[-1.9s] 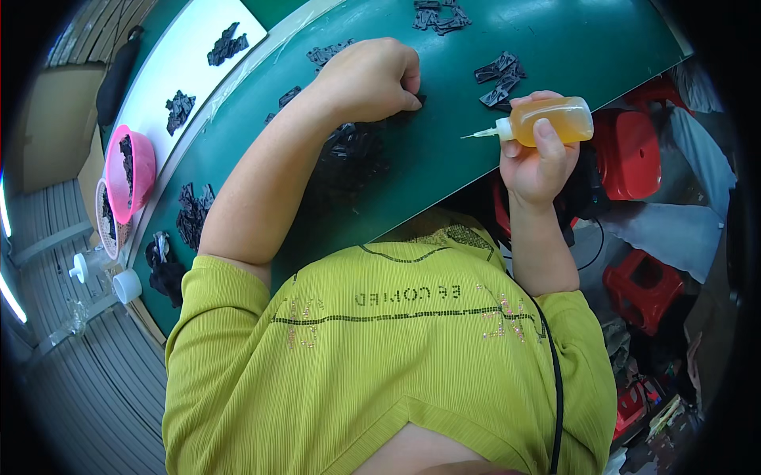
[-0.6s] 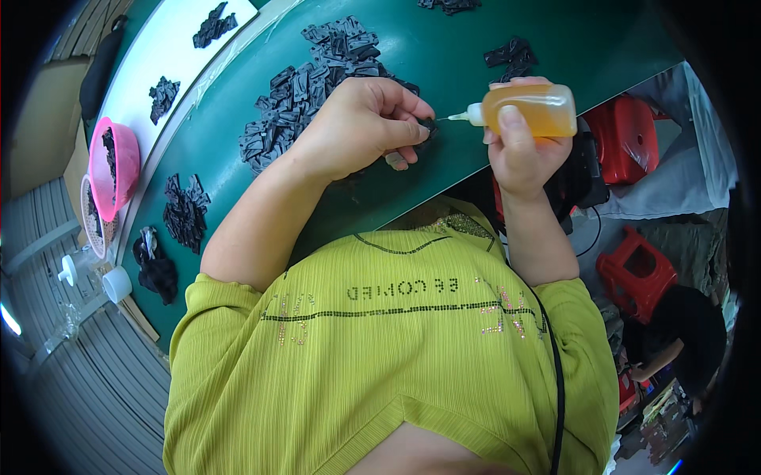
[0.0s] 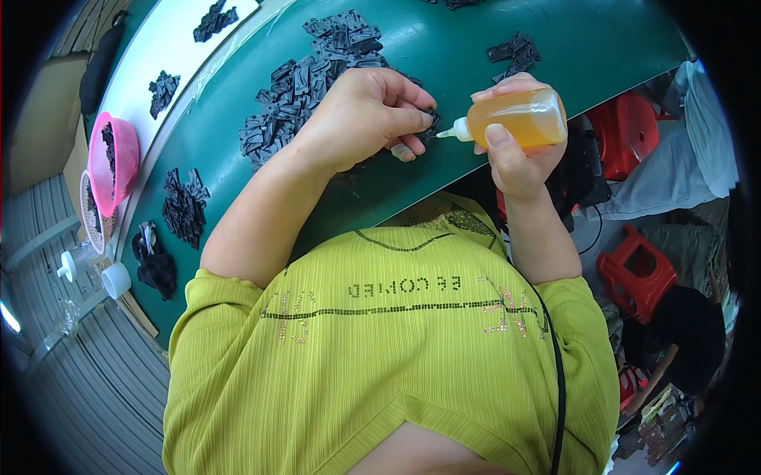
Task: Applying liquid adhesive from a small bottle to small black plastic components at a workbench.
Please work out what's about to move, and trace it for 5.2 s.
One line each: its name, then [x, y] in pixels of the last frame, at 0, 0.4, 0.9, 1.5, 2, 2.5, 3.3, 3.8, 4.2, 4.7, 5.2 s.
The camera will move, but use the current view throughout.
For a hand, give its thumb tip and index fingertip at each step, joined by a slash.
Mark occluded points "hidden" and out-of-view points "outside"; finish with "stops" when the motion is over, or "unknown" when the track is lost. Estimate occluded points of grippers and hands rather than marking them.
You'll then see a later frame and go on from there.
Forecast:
squeeze bottle of amber glue: [514, 119] [523, 110] [588, 117] [563, 106] [536, 105] [523, 107] [523, 121] [518, 120] [574, 109] [565, 105] [562, 98]
small black plastic piece: hidden hidden hidden [408, 81] [425, 109] [428, 116] [427, 114] [427, 115] [438, 94] hidden hidden
left hand: [429, 119]/[429, 108] [428, 116]/[429, 107] [479, 47]/[473, 36] [411, 89]/[408, 79] [428, 125]/[429, 98] [433, 134]/[431, 108] [429, 116]/[424, 102] [432, 114]/[426, 104] [437, 96]/[440, 83] [364, 34]/[352, 21] [368, 38]/[357, 29]
right hand: [487, 128]/[501, 95] [499, 113]/[511, 82] [594, 121]/[584, 91] [559, 109]/[553, 79] [515, 100]/[530, 70] [494, 106]/[513, 76] [498, 124]/[516, 92] [488, 124]/[506, 92] [577, 113]/[569, 83] [565, 108]/[561, 77] [561, 99]/[557, 74]

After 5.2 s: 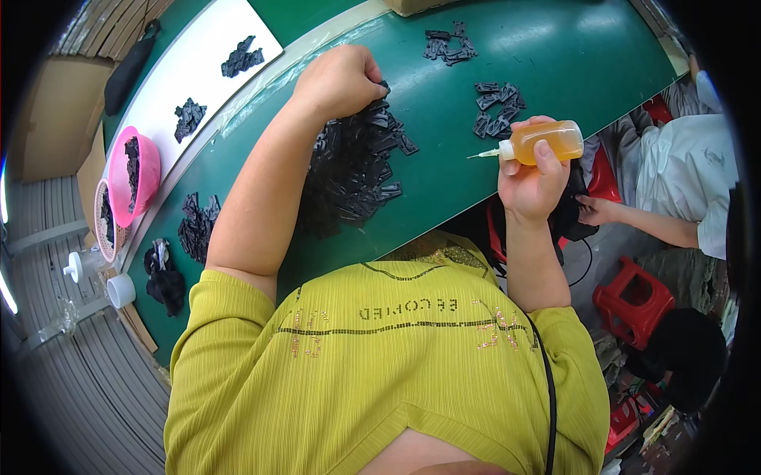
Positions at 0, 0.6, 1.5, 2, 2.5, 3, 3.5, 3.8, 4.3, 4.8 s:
squeeze bottle of amber glue: [543, 142] [533, 145] [506, 148] [510, 157] [502, 158] [558, 144] [554, 144] [555, 143] [523, 145] [510, 147]
small black plastic piece: [384, 87] [430, 152] [431, 161] [429, 163] [430, 164] [463, 121] hidden hidden hidden hidden
small black plastic piece: hidden hidden hidden hidden hidden hidden [364, 72] [375, 78] [423, 150] [433, 157]
left hand: [379, 90]/[369, 81] [429, 156]/[430, 143] [430, 164]/[428, 153] [429, 158]/[427, 150] [430, 159]/[427, 151] [459, 127]/[458, 112] [365, 74]/[344, 69] [381, 90]/[360, 86] [434, 163]/[434, 144] [439, 170]/[433, 152]
right hand: [542, 144]/[540, 121] [528, 150]/[528, 118] [483, 147]/[499, 125] [493, 160]/[502, 131] [478, 165]/[491, 135] [565, 146]/[552, 120] [554, 147]/[551, 120] [558, 144]/[551, 119] [507, 145]/[520, 116] [487, 145]/[503, 121]

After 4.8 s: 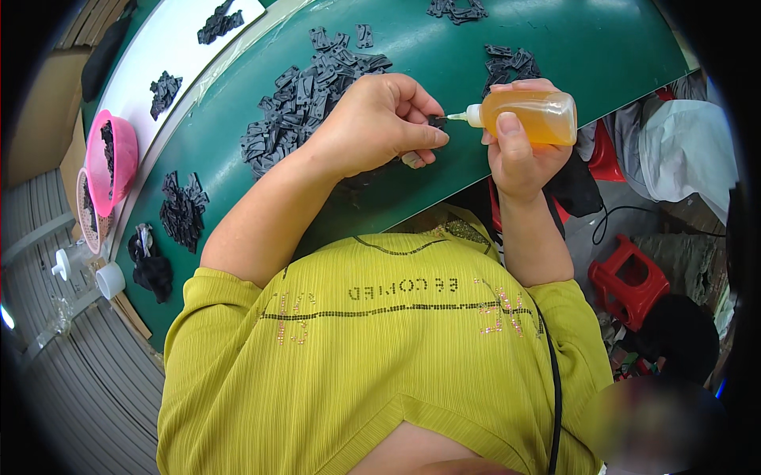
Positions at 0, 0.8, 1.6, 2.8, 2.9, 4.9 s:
squeeze bottle of amber glue: [526, 118] [537, 119] [519, 122] [572, 120] [571, 121] [523, 122]
small black plastic piece: hidden hidden hidden [420, 55] [429, 69] hidden
left hand: [443, 138]/[435, 118] [440, 126]/[435, 113] [440, 123]/[435, 115] [421, 60]/[412, 50] [427, 72]/[421, 61] unknown
right hand: [500, 114]/[519, 88] [532, 116]/[539, 87] [494, 129]/[508, 95] [573, 124]/[563, 96] [571, 124]/[565, 95] [497, 126]/[513, 95]

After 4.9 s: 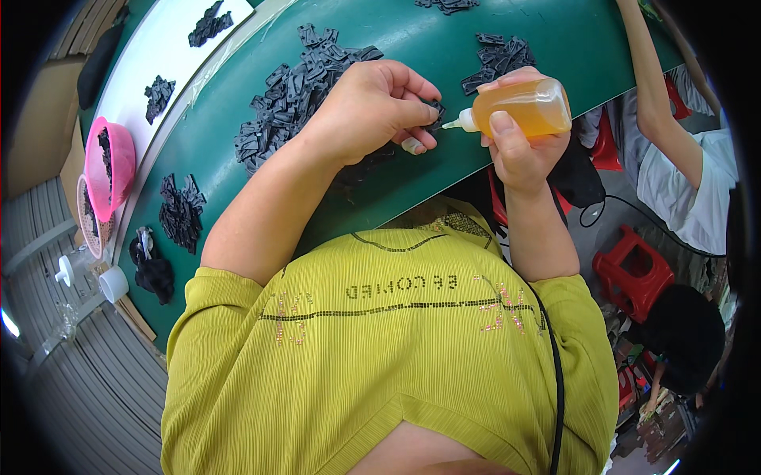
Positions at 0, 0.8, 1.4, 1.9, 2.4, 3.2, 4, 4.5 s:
squeeze bottle of amber glue: [518, 110] [587, 109] [578, 103] [529, 100] [518, 98] [522, 105] [611, 121] [621, 151]
small black plastic piece: hidden hidden [306, 37] [417, 102] [426, 112] [425, 111] [436, 86] hidden
right hand: [492, 116]/[507, 83] [593, 110]/[581, 83] [578, 104]/[575, 80] [509, 98]/[524, 69] [490, 96]/[508, 70] [501, 103]/[515, 76] [616, 123]/[601, 92] [620, 153]/[622, 128]

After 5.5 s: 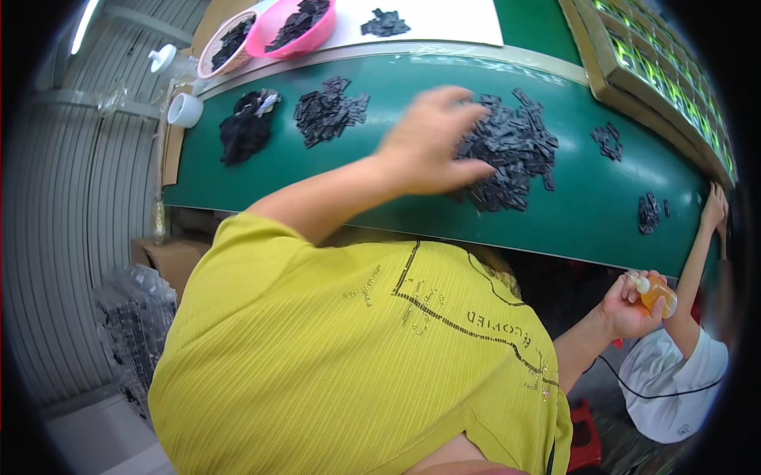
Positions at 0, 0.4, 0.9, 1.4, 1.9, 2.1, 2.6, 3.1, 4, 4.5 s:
squeeze bottle of amber glue: [655, 296] [647, 262] [644, 250] [642, 226] [642, 215] [645, 215] [646, 224] [637, 218] [622, 210] [625, 217]
pile of black plastic strips: [328, 113] [350, 105] [402, 81] [389, 82] stops
small black plastic piece: hidden hidden hidden [510, 91] [562, 142] [578, 162] [580, 158] [564, 172] [564, 177] [564, 181]
left hand: [482, 164]/[483, 108] [373, 125]/[355, 74] [429, 77]/[416, 61] [508, 101]/[515, 91] [574, 175]/[579, 169] [571, 158]/[574, 153] [576, 160]/[582, 152] [563, 183]/[571, 169] [566, 181]/[565, 175] [568, 176]/[565, 173]
right hand: [661, 302]/[659, 277] [653, 265]/[649, 241] [648, 253]/[645, 227] [649, 230]/[645, 205] [644, 213]/[648, 199] [642, 211]/[648, 196] [649, 225]/[650, 204] [636, 215]/[644, 199] [608, 198]/[626, 192] [619, 209]/[634, 198]

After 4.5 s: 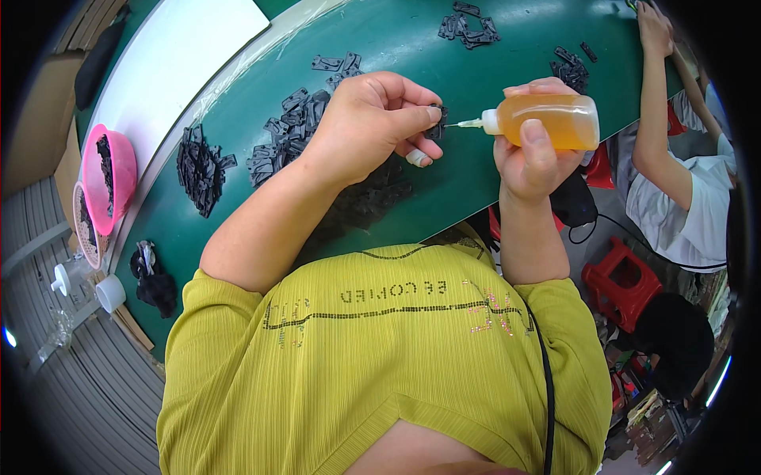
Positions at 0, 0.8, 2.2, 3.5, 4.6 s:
squeeze bottle of amber glue: [545, 122] [530, 119] [557, 105] [527, 108] [515, 123]
small black plastic piece: [439, 120] [437, 119] [428, 9] stops
small black plastic piece: hidden hidden [207, 123] [430, 120] [428, 127]
left hand: [438, 114]/[436, 106] [439, 111]/[435, 105] [209, 126]/[198, 126] [429, 124]/[428, 111] [426, 119]/[423, 110]
right hand: [530, 119]/[545, 88] [502, 122]/[518, 89] [554, 104]/[551, 75] [499, 104]/[517, 83] [485, 126]/[504, 94]

